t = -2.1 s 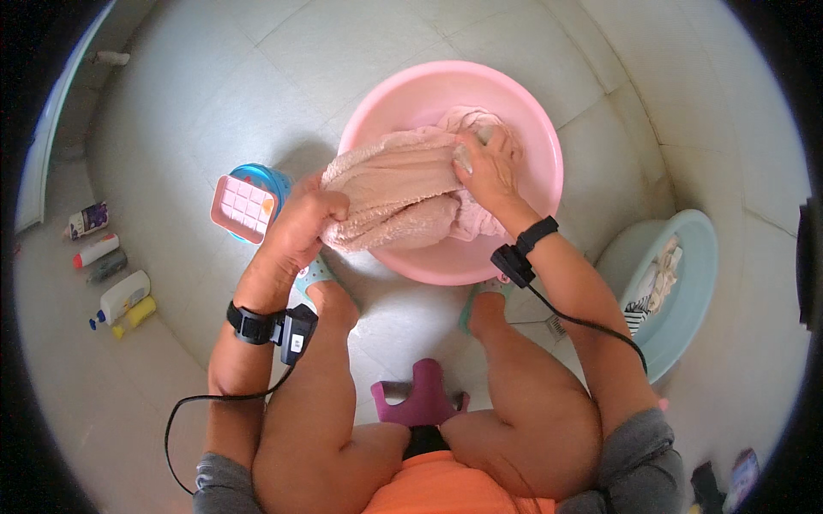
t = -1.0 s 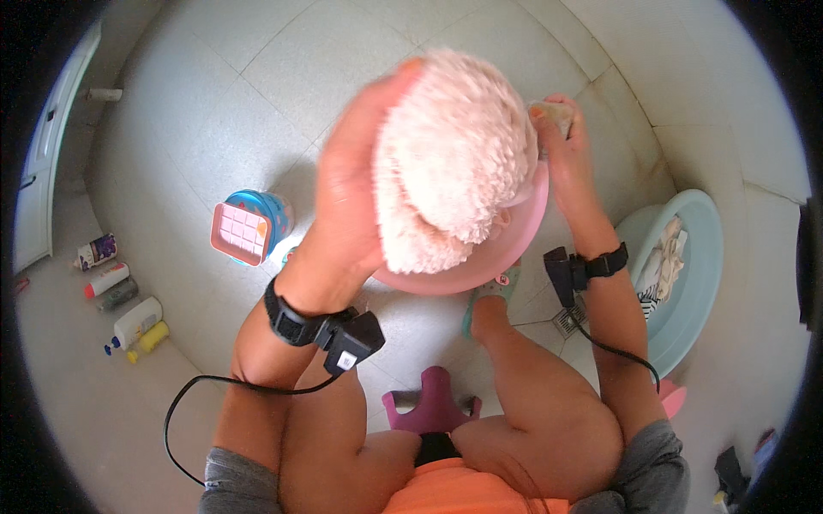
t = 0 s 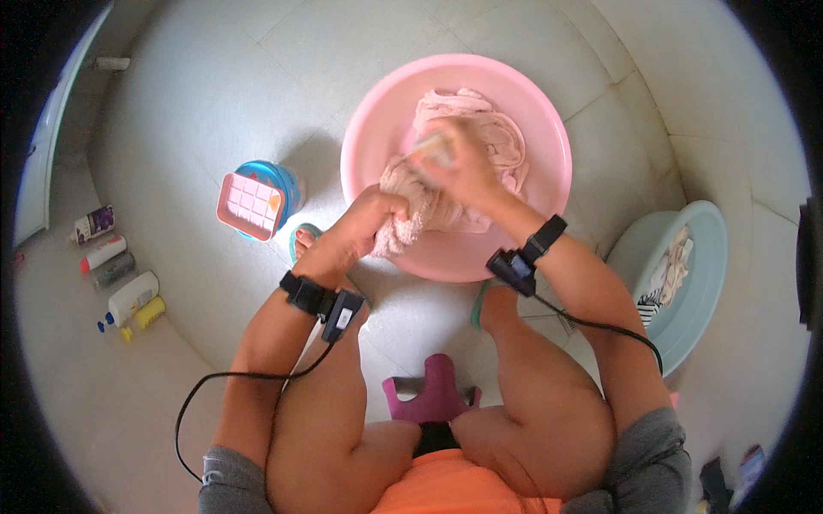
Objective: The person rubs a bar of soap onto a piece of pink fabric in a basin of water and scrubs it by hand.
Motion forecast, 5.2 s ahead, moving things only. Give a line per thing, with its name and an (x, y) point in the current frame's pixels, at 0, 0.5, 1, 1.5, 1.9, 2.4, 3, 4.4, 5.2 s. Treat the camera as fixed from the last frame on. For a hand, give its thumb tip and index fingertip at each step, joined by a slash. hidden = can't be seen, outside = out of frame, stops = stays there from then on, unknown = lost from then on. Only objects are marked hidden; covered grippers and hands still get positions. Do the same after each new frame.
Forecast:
pink towel: (444, 180) (442, 177) (454, 164) (452, 163) (453, 160) (439, 160) (453, 186) (440, 193) (440, 194)
bar of soap in wrapper: (432, 152) (423, 141) (418, 143) (509, 151) (513, 147) (436, 183) (486, 132) (444, 157) (460, 176)
left hand: (398, 221)/(416, 202) (391, 222)/(410, 199) (399, 225)/(414, 205) (417, 239)/(431, 218) (461, 185)/(451, 146) (455, 252)/(468, 227) (439, 263)/(446, 245) (440, 254)/(443, 248) (436, 251)/(447, 248)
right hand: (426, 158)/(431, 127) (411, 148)/(414, 122) (401, 154)/(409, 128) (493, 153)/(504, 136) (496, 149)/(508, 134) (432, 195)/(425, 173) (474, 152)/(468, 136) (436, 179)/(430, 149) (460, 173)/(470, 151)

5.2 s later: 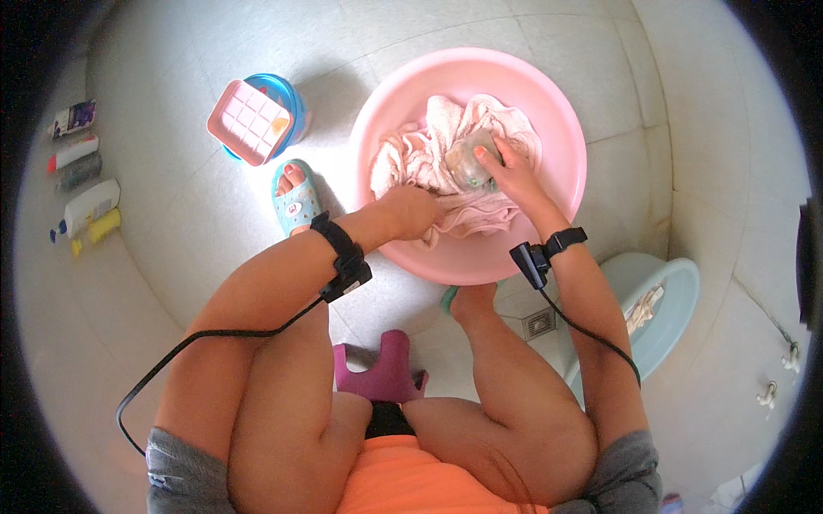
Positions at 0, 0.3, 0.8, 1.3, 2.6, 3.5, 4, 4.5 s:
pink towel: (446, 170) (452, 156) (448, 165) (452, 167) (459, 154) (549, 174) (470, 143) (457, 162)
bar of soap in wrapper: (472, 158) (446, 174) (463, 150) (453, 113) (529, 163) (622, 140) (462, 166) (456, 134)
left hand: (426, 226)/(437, 225) (426, 236)/(436, 227) (428, 233)/(433, 225) (421, 230)/(441, 218) (447, 218)/(482, 184) (517, 149)/(552, 129) (435, 207)/(450, 178) (423, 204)/(438, 174)
right hand: (475, 155)/(488, 137) (439, 192)/(456, 143) (454, 161)/(472, 131) (448, 125)/(456, 96) (514, 166)/(541, 152) (621, 131)/(634, 128) (458, 169)/(482, 134) (445, 142)/(468, 115)

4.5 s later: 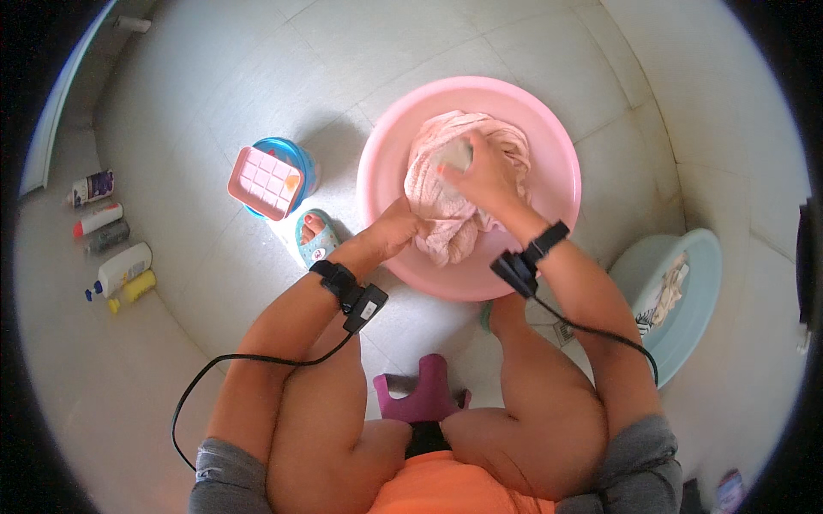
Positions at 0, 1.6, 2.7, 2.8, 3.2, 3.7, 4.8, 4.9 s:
pink towel: (460, 186) (460, 192) (518, 174) (513, 173) (481, 171) (464, 179) (468, 188) (460, 189)
bar of soap in wrapper: (453, 161) (480, 145) (611, 137) (609, 135) (445, 195) (424, 195) (483, 143) (460, 165)
left hand: (436, 231)/(445, 200) (424, 237)/(436, 219) (496, 202)/(490, 144) (492, 206)/(483, 148) (453, 233)/(449, 185) (442, 228)/(439, 189) (438, 231)/(441, 210) (438, 229)/(441, 208)
right hand: (445, 170)/(460, 141) (472, 160)/(469, 148) (602, 133)/(620, 120) (599, 131)/(619, 117) (450, 196)/(448, 177) (429, 201)/(432, 171) (471, 161)/(473, 136) (458, 177)/(463, 150)

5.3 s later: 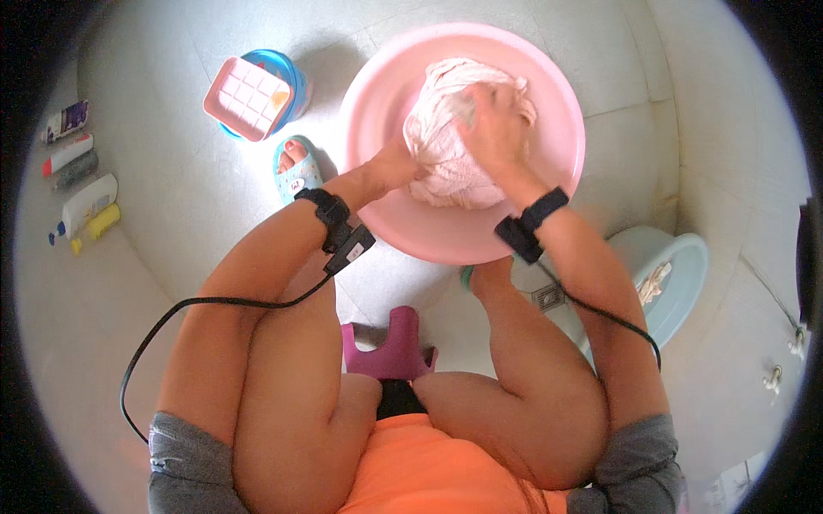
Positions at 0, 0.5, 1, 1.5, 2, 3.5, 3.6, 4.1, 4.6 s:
pink towel: (460, 136) (475, 135) (468, 136) (531, 125) (477, 122) (465, 125) stops
bar of soap in wrapper: (465, 111) (548, 136) (544, 142) (609, 127) (443, 144) (451, 127) (453, 124) (467, 102) (482, 97)
left hand: (425, 170)/(434, 148) (448, 145)/(432, 90) (451, 113)/(449, 82) (491, 159)/(518, 80) (430, 184)/(438, 166) (422, 176)/(435, 143) (422, 175)/(435, 146) (429, 168)/(436, 138) (425, 168)/(434, 128)
right hand: (460, 115)/(468, 92) (529, 130)/(543, 115) (558, 130)/(549, 118) (636, 123)/(612, 100) (450, 147)/(456, 114) (439, 150)/(456, 95) (443, 140)/(457, 91) (453, 118)/(463, 82) (468, 117)/(476, 82)

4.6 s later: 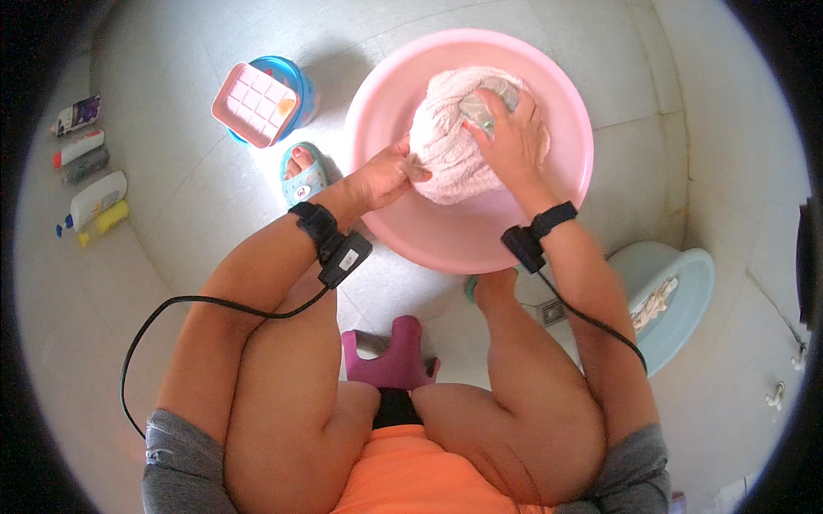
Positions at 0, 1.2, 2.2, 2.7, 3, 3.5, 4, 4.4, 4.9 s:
pink towel: (468, 139) (480, 139) (489, 127) (455, 138) (464, 137) (479, 129) (476, 141) (465, 148) (463, 149)
bar of soap in wrapper: (489, 108) (539, 137) (597, 126) (490, 102) (487, 122) (435, 124) (449, 124) (484, 110) (484, 110)
left hand: (430, 178)/(441, 138) (460, 153)/(462, 92) (428, 174)/(468, 162) (413, 209)/(440, 187) (405, 165)/(411, 154) (437, 166)/(433, 138) (418, 187)/(425, 157) (421, 193)/(435, 163) (410, 185)/(421, 167)
right hand: (474, 127)/(483, 93) (527, 133)/(540, 112) (591, 121)/(589, 97) (474, 120)/(478, 92) (475, 138)/(483, 112) (429, 138)/(437, 103) (445, 135)/(453, 106) (473, 125)/(477, 102) (471, 129)/(472, 111)

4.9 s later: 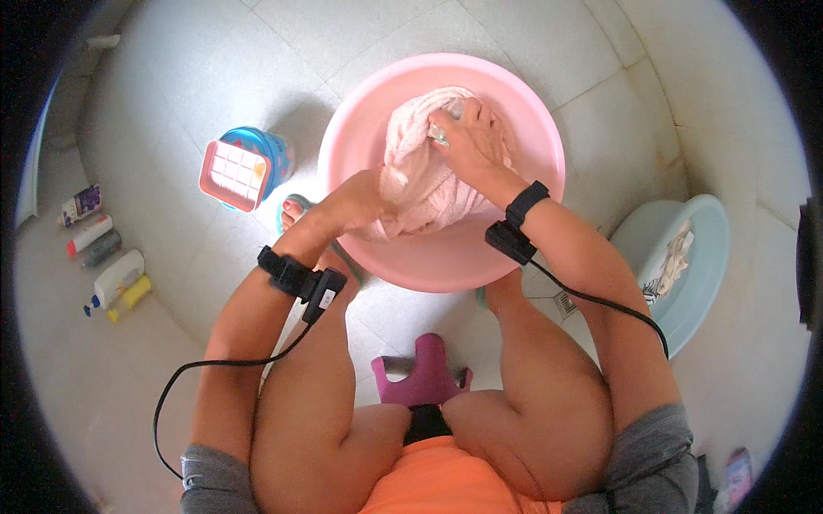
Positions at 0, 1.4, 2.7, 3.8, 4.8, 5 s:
pink towel: (435, 164) (430, 168) (449, 110) (424, 161) (451, 137) (443, 125)
bar of soap in wrapper: (445, 121) (449, 125) (560, 106) (413, 155) (487, 72) (539, 79)
left hand: (392, 212)/(401, 191) (390, 201)/(372, 167) (435, 191)/(452, 119) (378, 265)/(378, 250) (443, 142)/(451, 122) (470, 189)/(490, 169)
right hand: (438, 143)/(434, 124) (456, 146)/(441, 122) (589, 96)/(556, 80) (416, 171)/(401, 160) (477, 67)/(482, 49) (541, 67)/(534, 55)

